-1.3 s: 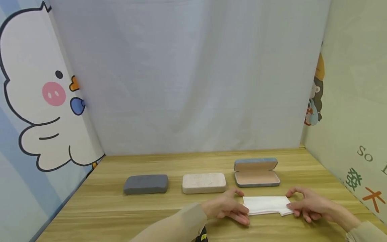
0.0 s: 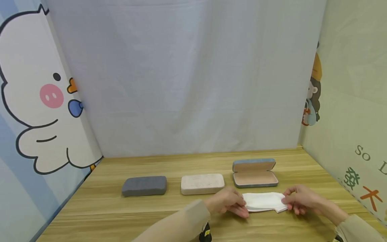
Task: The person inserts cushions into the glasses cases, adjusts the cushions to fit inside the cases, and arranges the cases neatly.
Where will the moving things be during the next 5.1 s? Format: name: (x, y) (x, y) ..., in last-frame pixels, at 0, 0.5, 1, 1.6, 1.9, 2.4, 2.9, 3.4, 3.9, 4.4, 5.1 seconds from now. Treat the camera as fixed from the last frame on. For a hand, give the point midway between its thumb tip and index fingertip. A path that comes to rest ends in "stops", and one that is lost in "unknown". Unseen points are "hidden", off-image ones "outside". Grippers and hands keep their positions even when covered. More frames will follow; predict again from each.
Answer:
folded white cloth cushion: (264, 202) (260, 190) (257, 180) (255, 176) (255, 177) (256, 178) (257, 179) (262, 181) stops
blue glasses case: (255, 173) (255, 173) (255, 173) (255, 173) (255, 173) (255, 173) (255, 173) (257, 172) (257, 172) (262, 172) (263, 173)
left hand: (242, 200) (239, 190) (237, 179) (235, 176) (234, 176) (232, 178) (229, 173) (230, 175) (234, 176) (239, 175) (239, 174)
right hand: (275, 196) (273, 186) (269, 177) (264, 174) (264, 174) (265, 176) (266, 175) (270, 167) (269, 168) (274, 169) (273, 169)

